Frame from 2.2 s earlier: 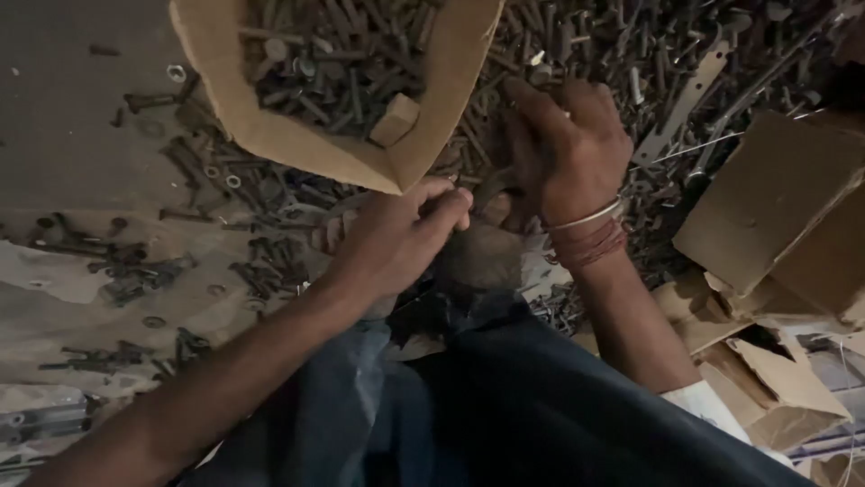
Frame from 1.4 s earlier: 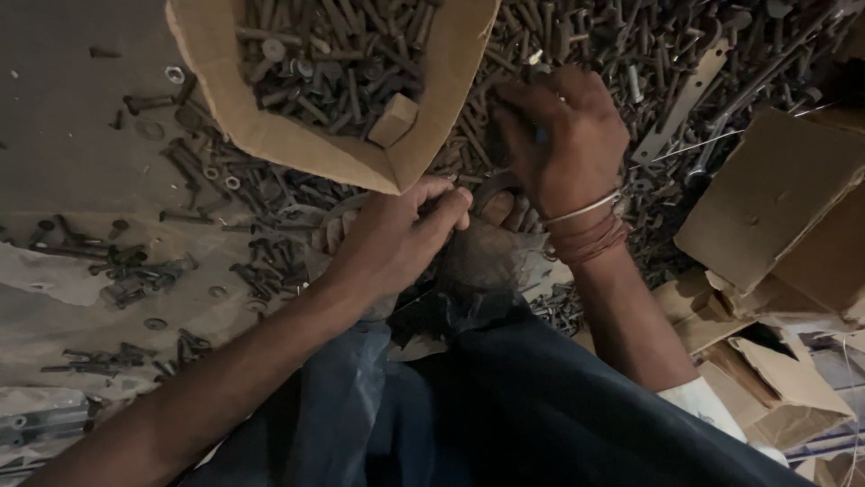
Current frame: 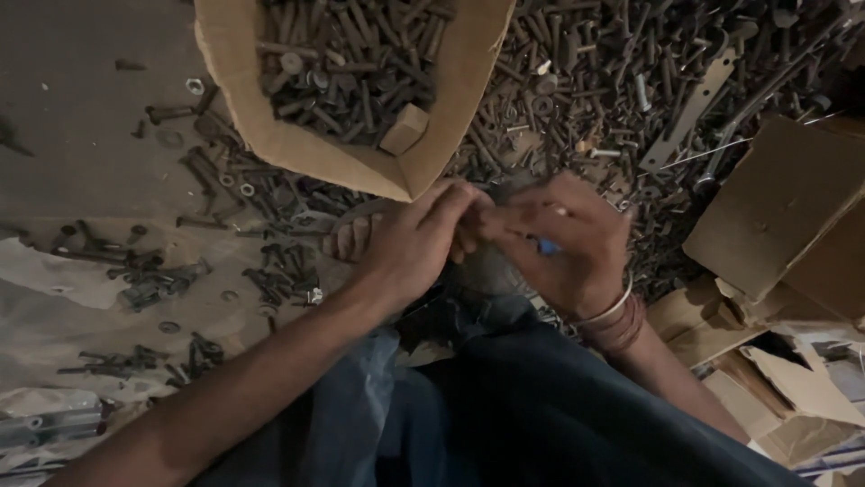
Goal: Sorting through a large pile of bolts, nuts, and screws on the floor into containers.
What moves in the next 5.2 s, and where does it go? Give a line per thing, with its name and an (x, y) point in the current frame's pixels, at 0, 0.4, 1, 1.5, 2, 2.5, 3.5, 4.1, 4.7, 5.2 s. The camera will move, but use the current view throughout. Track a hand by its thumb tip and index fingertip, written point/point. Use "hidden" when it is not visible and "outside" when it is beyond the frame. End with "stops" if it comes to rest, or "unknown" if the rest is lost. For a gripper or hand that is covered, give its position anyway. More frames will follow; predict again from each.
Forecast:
blue and white handled screwdriver: (547, 245) (554, 218) (564, 179) (573, 147) hidden hidden hidden (547, 221) hidden hidden
left hand: (462, 186)/(485, 217) (456, 179)/(476, 212) (461, 186)/(479, 216) (462, 183)/(480, 213) (452, 177)/(477, 194) (454, 183)/(476, 190) (460, 186)/(478, 191) (457, 175)/(480, 188) (456, 183)/(475, 195) (454, 183)/(474, 197)
right hand: (491, 229)/(496, 215) (526, 135)/(528, 103) (519, 134)/(530, 106) (541, 118)/(545, 112) (545, 143)/(531, 109) (543, 134)/(541, 121) (548, 123)/(553, 122) (504, 210)/(504, 196) (523, 164)/(518, 133) (542, 91)/(532, 13)

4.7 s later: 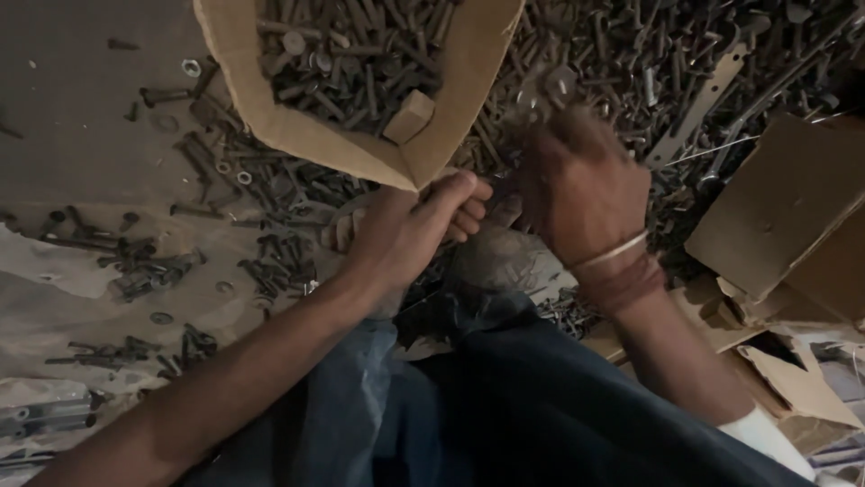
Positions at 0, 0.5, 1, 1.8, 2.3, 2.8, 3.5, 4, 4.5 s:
right hand: (530, 162)/(526, 131) (552, 87)/(545, 5) (607, 66)/(581, 14) (589, 9)/outside (599, 47)/(573, 23) outside outside outside outside

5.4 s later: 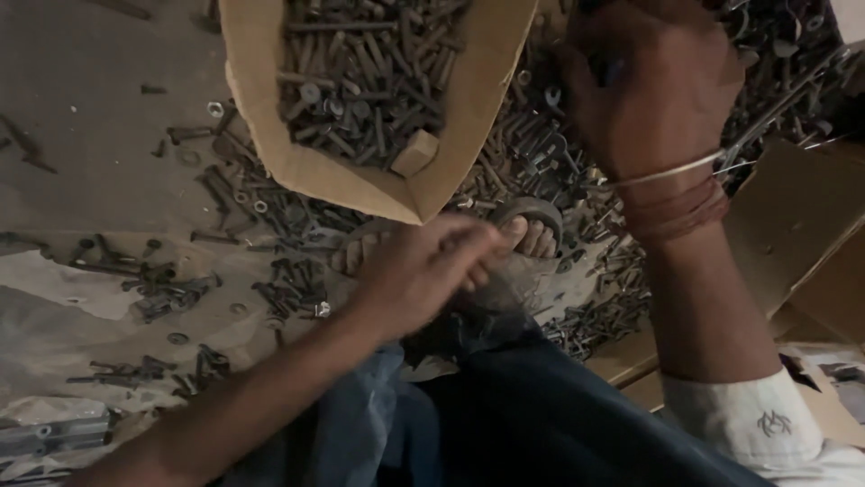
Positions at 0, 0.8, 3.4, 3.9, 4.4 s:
blue and white handled screwdriver: (615, 70) (673, 68) hidden hidden (511, 174)
left hand: (487, 236)/(499, 250) (81, 68)/(85, 29) (226, 212)/(223, 205) unknown
right hand: (593, 67)/(589, 40) (639, 85)/(641, 57) unknown

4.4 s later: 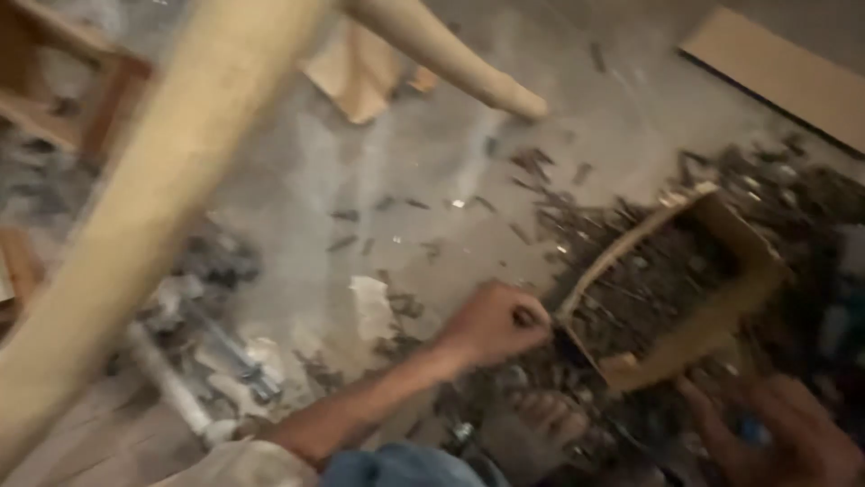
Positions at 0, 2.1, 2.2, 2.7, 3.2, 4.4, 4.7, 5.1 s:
blue and white handled screwdriver: (752, 430) hidden (674, 466) (665, 453) (669, 456) (685, 445) (665, 439) (652, 448)
left hand: (543, 328)/(544, 326) (428, 388)/(425, 379) (430, 388)/(430, 377) (434, 384)/(434, 370) (431, 388)/(426, 381) (385, 291)/(379, 291) (402, 290)/(397, 292) (595, 391)/(607, 389)

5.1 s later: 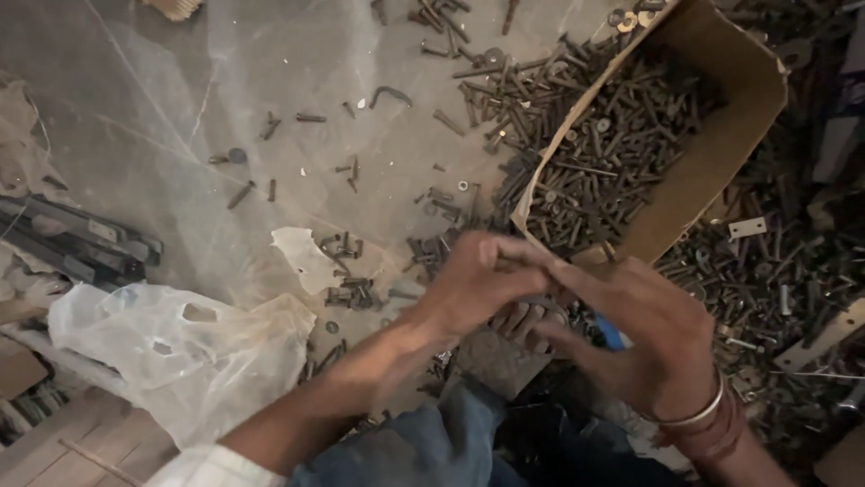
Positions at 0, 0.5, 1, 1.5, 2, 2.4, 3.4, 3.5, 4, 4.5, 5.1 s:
blue and white handled screwdriver: (612, 331) (656, 337) (767, 319) (762, 294) (722, 271) (690, 252) (707, 255) (705, 253) (702, 252) (713, 250) (710, 254)
small bunch of dark screws: hidden hidden hidden hidden hidden hidden hidden hidden hidden (420, 70) (450, 83)
left hand: (545, 278)/(559, 270) (580, 316)/(587, 323) (601, 297)/(593, 280) (582, 168)/(629, 147) (462, 103)/(457, 92) (426, 96)/(433, 68) (459, 92)/(455, 85) (460, 89)/(463, 69) (464, 85)/(469, 63) (451, 69)/(455, 53) (441, 50)/(468, 37)
right hand: (547, 325)/(564, 257) (584, 325)/(607, 283) (689, 294)/(719, 268) (698, 261)/(719, 244) (634, 225)/(638, 205) (641, 226)/(660, 209) (650, 228)/(668, 210) (650, 227)/(669, 210) (645, 223)/(666, 212) (655, 227)/(673, 212) (655, 223)/(673, 211)

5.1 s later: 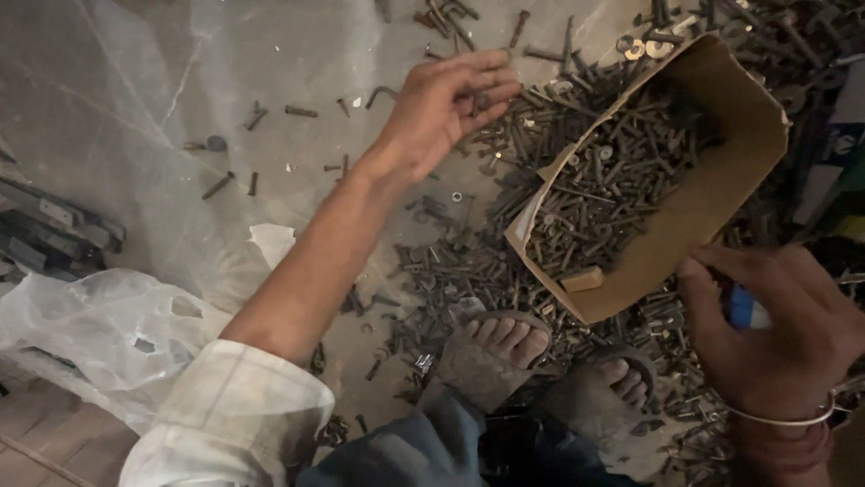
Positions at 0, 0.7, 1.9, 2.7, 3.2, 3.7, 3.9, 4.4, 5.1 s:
blue and white handled screwdriver: (745, 307) (740, 310) (721, 314) (713, 333) (749, 342) (811, 263) (825, 269) (768, 322) (754, 313)
small bunch of dark screws: (478, 100) hidden (602, 241) (650, 258) (682, 269) (686, 271) (698, 276) (692, 277) (672, 295)
left hand: (476, 65)/(502, 55) (495, 65)/(514, 59) (647, 266)/(659, 254) (645, 235)/(677, 253) (662, 233)/(690, 254) (684, 242)/(688, 243) (689, 249)/(702, 255) (684, 249)/(692, 233) (664, 275)/(664, 280)
right hand: (688, 270)/(708, 260) (680, 273)/(701, 256) (662, 274)/(689, 234) (650, 282)/(683, 272) (677, 278)/(715, 276) (680, 275)/(708, 287) (682, 293)/(704, 288) (680, 288)/(703, 291) (673, 300)/(730, 249)

